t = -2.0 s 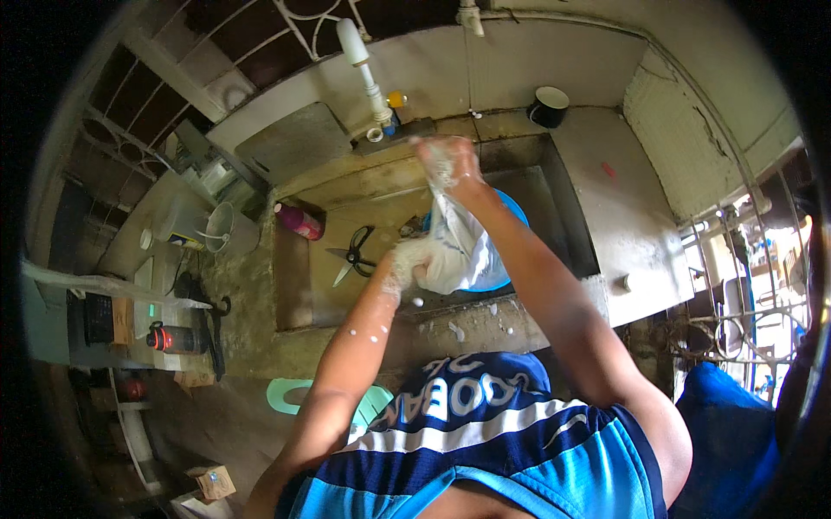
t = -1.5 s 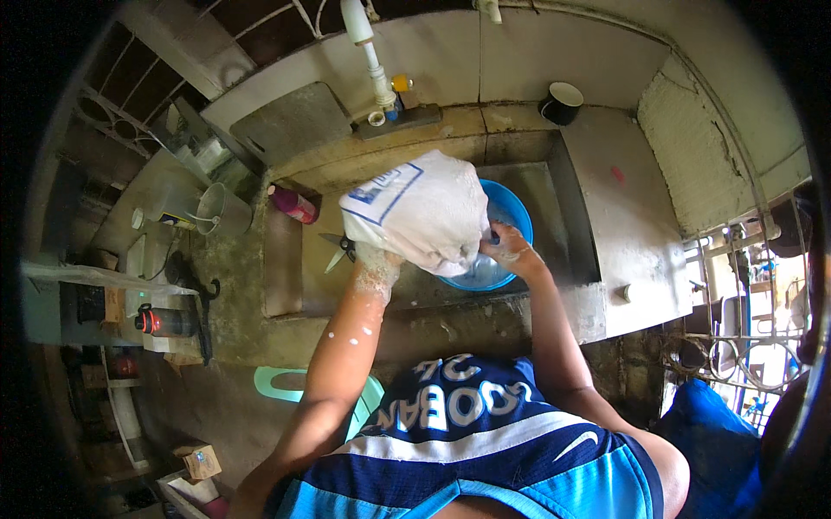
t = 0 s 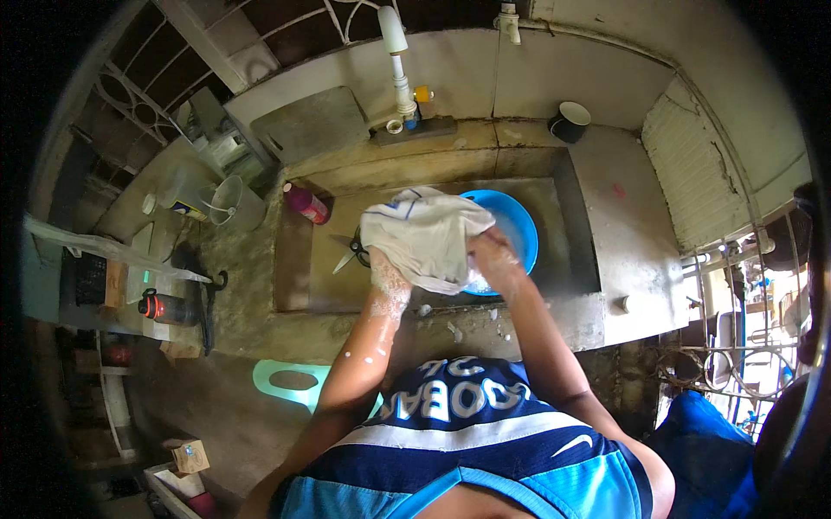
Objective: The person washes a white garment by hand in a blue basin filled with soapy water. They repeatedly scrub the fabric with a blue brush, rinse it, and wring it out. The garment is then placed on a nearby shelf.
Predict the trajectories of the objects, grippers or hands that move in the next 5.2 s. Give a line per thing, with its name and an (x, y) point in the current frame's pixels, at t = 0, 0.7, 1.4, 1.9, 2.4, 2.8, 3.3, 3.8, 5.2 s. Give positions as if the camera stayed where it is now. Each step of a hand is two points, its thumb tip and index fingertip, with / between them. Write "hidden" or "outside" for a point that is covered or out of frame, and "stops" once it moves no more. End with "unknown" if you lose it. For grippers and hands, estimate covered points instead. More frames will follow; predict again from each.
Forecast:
white garment with blue print: (426, 237) (420, 255) (420, 263) (421, 270) (424, 269) (425, 269) (436, 268) (426, 271) (422, 259)
blue scrub brush: hidden hidden hidden hidden (444, 204) (445, 214) (424, 221) (418, 232) (453, 246)
left hand: (383, 227)/(415, 204) (409, 260)/(415, 237) (417, 271)/(430, 250) (408, 274)/(420, 259) (409, 267)/(417, 244) (401, 253)/(415, 247) (394, 240)/(405, 240) (396, 253)/(396, 247) (370, 236)/(383, 238)
right hand: (462, 241)/(461, 228) (479, 233)/(483, 226) (478, 241)/(484, 236) (474, 227)/(475, 226) (432, 222)/(456, 215) (437, 229)/(457, 213) (415, 232)/(431, 222) (417, 242)/(433, 228) (444, 252)/(461, 239)

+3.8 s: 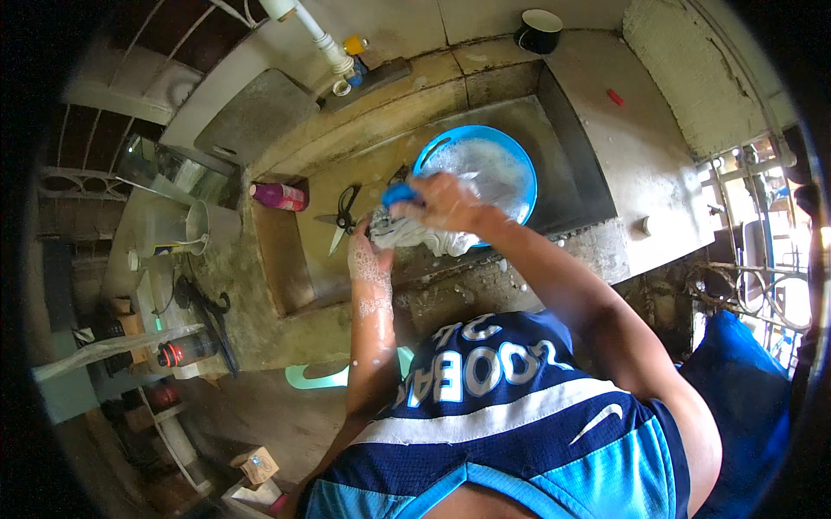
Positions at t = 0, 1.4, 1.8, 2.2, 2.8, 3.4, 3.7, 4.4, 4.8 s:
white garment with blue print: (422, 234) (414, 223) (431, 240) (418, 235) (414, 237) (403, 233) (403, 235) (404, 244) (405, 234)
blue scrub brush: (401, 196) (444, 198) (411, 192) (422, 191) (411, 200) (427, 204) (432, 205) (397, 205) (468, 181)
left hand: (384, 224)/(383, 216) (350, 216)/(365, 213) (400, 222)/(384, 220) (373, 217)/(364, 213) (365, 219)/(362, 215) (364, 223)/(350, 220) (359, 227)/(352, 221) (353, 221)/(348, 214) (353, 230)/(348, 224)
right hand: (402, 209)/(417, 186) (436, 208)/(452, 188) (395, 197)/(422, 195) (400, 220)/(409, 205) (394, 219)/(409, 206) (413, 220)/(432, 201) (413, 222)/(427, 204) (380, 219)/(392, 208) (455, 174)/(463, 183)

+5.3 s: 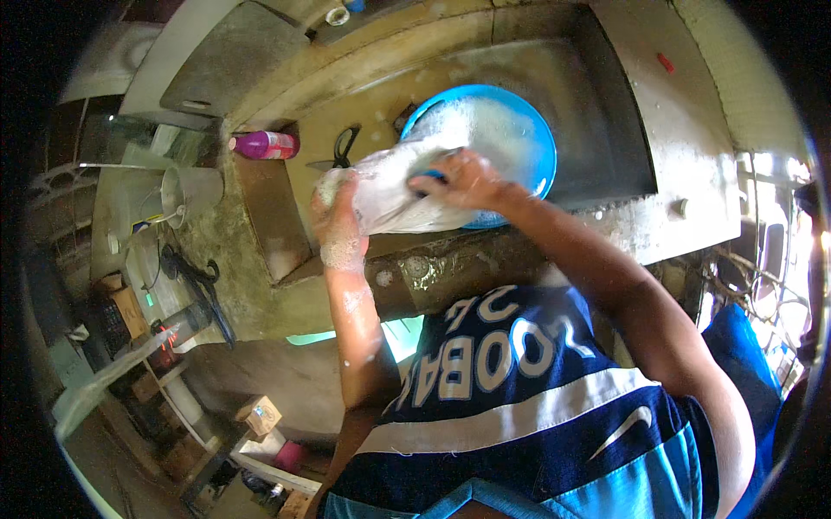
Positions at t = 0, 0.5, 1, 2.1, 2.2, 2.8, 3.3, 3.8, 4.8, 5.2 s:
white garment with blue print: (396, 191) (406, 176) (389, 108) (402, 147) (420, 138) (408, 165) (441, 170) (426, 135) (465, 98) (426, 135)
blue scrub brush: (432, 176) (474, 140) (520, 168) (520, 168) (520, 168) (520, 168) (520, 168) (520, 168) (520, 168) hidden
left hand: (348, 177)/(346, 170) (350, 147)/(344, 135) (254, 113)/(273, 76) (386, 143)/(338, 73) (409, 168)/(361, 98) (412, 130)/(419, 112) (394, 161)/(427, 133) (363, 111)/(377, 95) (395, 105)/(406, 93) (434, 129)/(429, 95)
right hand: (413, 188)/(423, 181) (464, 148)/(479, 136) (483, 90)/(467, 96) (439, 91)/(435, 87) (466, 53)/(449, 54) (365, 126)/(388, 105) (465, 131)/(471, 97) (461, 103)/(451, 83) outside (399, 97)/(403, 78)

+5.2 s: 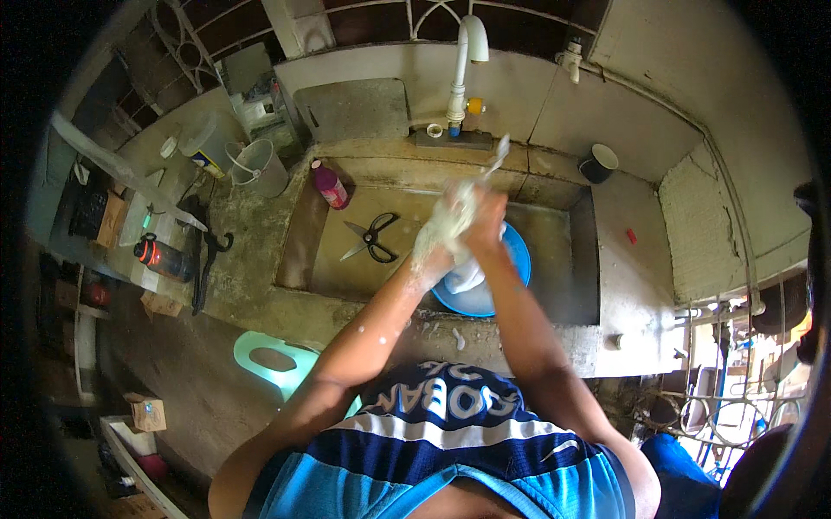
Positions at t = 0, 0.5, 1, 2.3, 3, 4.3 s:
white garment with blue print: (454, 234) (486, 237) (449, 240) (489, 251) (453, 242) (452, 252)
left hand: (465, 229)/(471, 208) (460, 200)/(460, 214) (440, 200)/(459, 203) (498, 253)/(504, 232) (434, 231)/(429, 213) (411, 210)/(444, 210)
right hand: (448, 203)/(458, 192) (504, 212)/(499, 205) (438, 215)/(437, 203) (526, 214)/(527, 206) (511, 239)/(496, 227) (449, 189)/(445, 197)

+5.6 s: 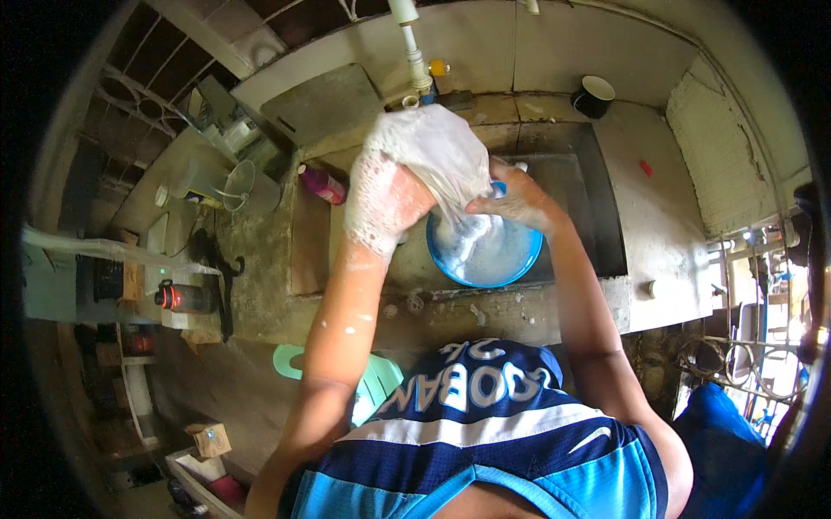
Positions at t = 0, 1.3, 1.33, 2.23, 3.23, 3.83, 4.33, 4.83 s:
white garment with blue print: (435, 158) (431, 213) (427, 215) (408, 232) (405, 239) (415, 230) (433, 245) (427, 258)
blue scrub brush: hidden hidden hidden hidden (421, 204) (450, 223) (449, 226) (416, 218)
left hand: (389, 120)/(434, 117) (370, 196)/(427, 187) (359, 202)/(417, 187) (340, 214)/(372, 200) (356, 219)/(400, 199) (370, 224)/(408, 209) (392, 236)/(404, 230) (381, 230)/(401, 229)
right hand: (469, 194)/(467, 170) (476, 163)/(483, 163) (480, 176)/(488, 175) (490, 224)/(484, 216) (419, 227)/(439, 204) (439, 232)/(458, 218) (442, 239)/(460, 224) (418, 237)/(432, 212)

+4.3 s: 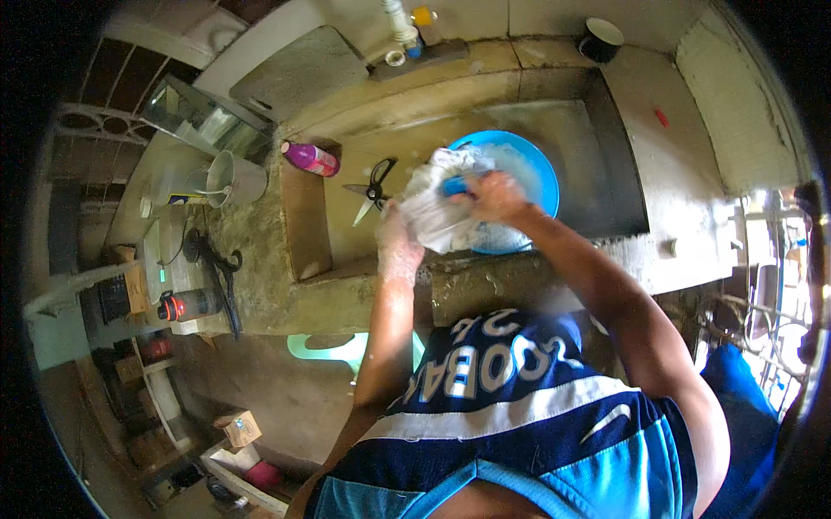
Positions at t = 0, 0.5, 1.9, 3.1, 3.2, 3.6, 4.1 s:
white garment with blue print: (439, 208) (434, 223) (422, 227) (494, 175) (467, 200) (473, 183) (439, 198)
blue scrub brush: (454, 187) (418, 182) (392, 191) (533, 96) (529, 102) (517, 92) (492, 151)
left hand: (394, 203)/(406, 196) (380, 199)/(403, 195) (361, 195)/(374, 192) (441, 225)/(440, 202) (439, 196)/(437, 175) (459, 215)/(451, 176) (376, 165)/(406, 151)
right hand: (448, 202)/(467, 183) (422, 204)/(435, 173) (401, 207)/(411, 183) (530, 109)/(530, 79) (510, 148)/(519, 118) (512, 125)/(512, 108) (489, 174)/(494, 156)

